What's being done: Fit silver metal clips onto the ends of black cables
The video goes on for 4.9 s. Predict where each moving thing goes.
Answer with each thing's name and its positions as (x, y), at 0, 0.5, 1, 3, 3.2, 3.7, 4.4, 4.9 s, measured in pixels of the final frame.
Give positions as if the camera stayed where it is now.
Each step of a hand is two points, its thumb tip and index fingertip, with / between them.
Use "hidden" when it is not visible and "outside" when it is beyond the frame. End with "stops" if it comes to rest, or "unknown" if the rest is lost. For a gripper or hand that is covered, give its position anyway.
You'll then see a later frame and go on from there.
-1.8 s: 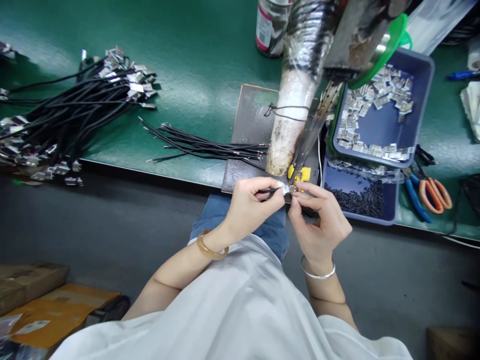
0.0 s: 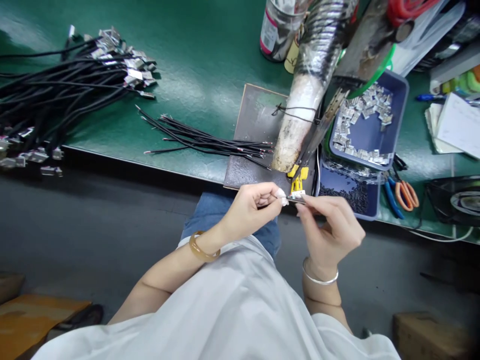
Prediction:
black cable: (259, 203) (258, 196) (265, 194) (74, 35) hidden hidden hidden hidden
black cable: hidden hidden hidden hidden hidden (196, 120) (201, 205) (246, 202)
silver metal clip: (297, 197) (293, 191) (292, 185) hidden hidden hidden hidden hidden
small silver metal clip: hidden hidden hidden hidden hidden hidden (341, 204) (293, 193)
thin solder wire: (319, 172) (334, 177) (317, 165) hidden hidden hidden (341, 155) (317, 168)
left hand: (288, 202)/(281, 208) (285, 195)/(289, 200) (283, 185)/(289, 190) (109, 48)/(92, 26) (175, 95)/(170, 85) (232, 126)/(235, 122) (246, 191)/(258, 188) (284, 197)/(282, 197)
right hand: (298, 201)/(299, 198) (354, 209)/(361, 207) (293, 193)/(295, 191) (341, 178)/(342, 180) (336, 181)/(338, 182) (333, 177)/(336, 179) (331, 199)/(345, 210) (299, 204)/(301, 204)

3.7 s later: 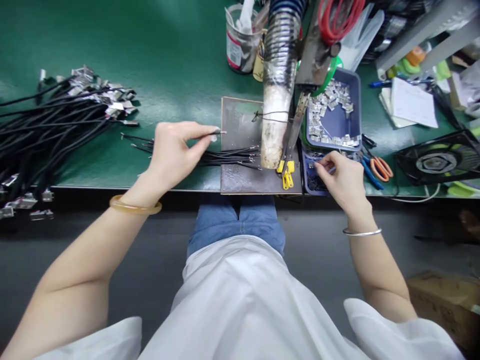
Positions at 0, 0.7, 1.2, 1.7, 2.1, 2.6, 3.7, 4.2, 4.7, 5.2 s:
black cable: (184, 139) (206, 213) (245, 203) (248, 205) (248, 208) (248, 208) (243, 203) (243, 197) (243, 197) (242, 202)
small silver metal clip: hidden (326, 186) (284, 186) (283, 188) (282, 189) (281, 190) (278, 189) (281, 178) (281, 179) (287, 182)
thin solder wire: hidden (317, 145) (299, 160) hidden hidden hidden (300, 159) stops
left hand: (218, 138)/(219, 133) (243, 192)/(253, 187) (278, 192)/(276, 192) (290, 192)/(281, 199) (291, 197)/(280, 205) (293, 198)/(279, 209) (280, 191)/(278, 192) (278, 181)/(278, 188) (278, 182)/(279, 188) (281, 186)/(286, 190)
right hand: (316, 166)/(319, 167) (318, 184)/(331, 191) (291, 195)/(293, 194) (287, 193)/(286, 191) (284, 196)/(284, 193) (283, 198)/(282, 196) (293, 191)/(297, 189) (284, 189)/(286, 190) (282, 190)/(284, 193) (287, 187)/(290, 187)

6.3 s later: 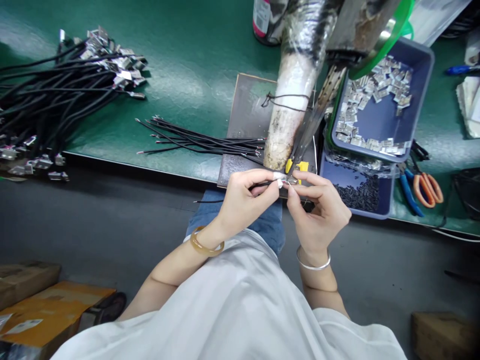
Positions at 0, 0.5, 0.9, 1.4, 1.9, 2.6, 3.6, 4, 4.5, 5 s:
black cable: (239, 192) (239, 191) (240, 190) (239, 190) (236, 197) (239, 193) (241, 213) (233, 208) (238, 208) (236, 205)
small silver metal clip: (291, 181) (290, 181) (291, 182) (291, 182) (290, 186) (287, 181) (293, 224) (289, 204) (292, 201) (293, 192)
thin solder wire: (316, 157) (316, 157) (319, 157) (318, 156) (315, 158) hidden (360, 149) (348, 148) (328, 147) (321, 157)
left hand: (280, 183)/(288, 186) (280, 184)/(286, 186) (282, 185)/(285, 189) (283, 186)/(288, 191) (281, 191)/(285, 194) (280, 184)/(284, 186) (297, 229)/(280, 226) (290, 207)/(278, 208) (291, 198)/(285, 206) (282, 198)/(277, 208)
right hand: (289, 190)/(290, 193) (290, 188)/(291, 191) (289, 194)/(291, 198) (291, 193)/(294, 198) (289, 196)/(292, 198) (289, 188)/(288, 192) (341, 171)/(338, 173) (330, 180)/(333, 182) (316, 197)/(319, 197) (298, 195)/(291, 199)

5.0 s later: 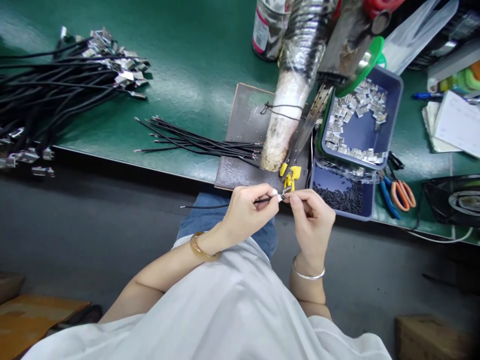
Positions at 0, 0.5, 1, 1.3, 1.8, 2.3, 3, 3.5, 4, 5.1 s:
black cable: (233, 205) (230, 204) (228, 205) (227, 204) (222, 206) (226, 204) (229, 195) (228, 198) (272, 223) (237, 207)
small silver metal clip: (287, 193) (286, 195) (287, 196) (286, 197) (287, 203) (281, 192) (283, 184) (285, 198) (299, 205) hidden
left hand: (277, 198)/(272, 208) (277, 199)/(271, 210) (278, 201)/(273, 211) (277, 202)/(272, 212) (274, 208)/(281, 211) (270, 192)/(278, 195) (275, 184)/(281, 189) (277, 196)/(278, 205) (267, 255)/(267, 272) (266, 212)/(260, 212)
right hand: (291, 196)/(285, 200) (286, 196)/(283, 205) (286, 196)/(282, 206) (285, 197)/(282, 207) (291, 198)/(287, 203) (306, 199)/(311, 198) (285, 190)/(287, 193) (294, 197)/(298, 200) (264, 231)/(269, 240) (373, 144)/(373, 143)

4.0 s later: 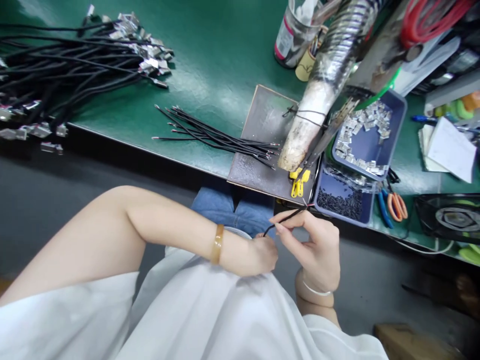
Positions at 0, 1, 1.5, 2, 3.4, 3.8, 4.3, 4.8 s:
black cable: (281, 221) (252, 201) (244, 205) (247, 202) (263, 197) (262, 197) (263, 193) (265, 189)
left hand: (270, 252)/(270, 268) (281, 208)/(273, 209) (269, 210)/(268, 212) (274, 209)/(273, 207) (287, 194)/(285, 198) (287, 193)/(285, 196) (293, 192)/(291, 197) (290, 190)/(285, 196)
right hand: (278, 226)/(283, 234) (379, 157)/(379, 155) (362, 134)/(366, 135) unknown

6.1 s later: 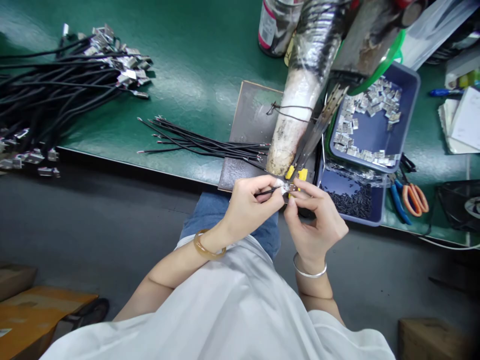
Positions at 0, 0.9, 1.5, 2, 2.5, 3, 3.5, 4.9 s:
black cable: (257, 195) (257, 197) (258, 196) (257, 199) (259, 195) (260, 195) (257, 206) (253, 202)
silver metal clip: (289, 187) (288, 189) (291, 189) (290, 193) (288, 186) (288, 190) (288, 203) (291, 197)
thin solder wire: (323, 160) (322, 161) (321, 163) (319, 164) (318, 161) (321, 162) hidden (337, 176)
left hand: (282, 192)/(283, 198) (281, 192)/(279, 201) (282, 193)/(282, 199) (279, 197)/(284, 198) (279, 189)/(286, 193) (280, 191)/(284, 197) (283, 206)/(283, 211) (281, 201)/(282, 204)
right hand: (288, 199)/(291, 202) (288, 200)/(289, 203) (291, 200)/(291, 204) (292, 201)/(293, 204) (289, 193)/(288, 196) (290, 198)/(289, 202) (295, 196)/(297, 200) (349, 216)/(361, 209)

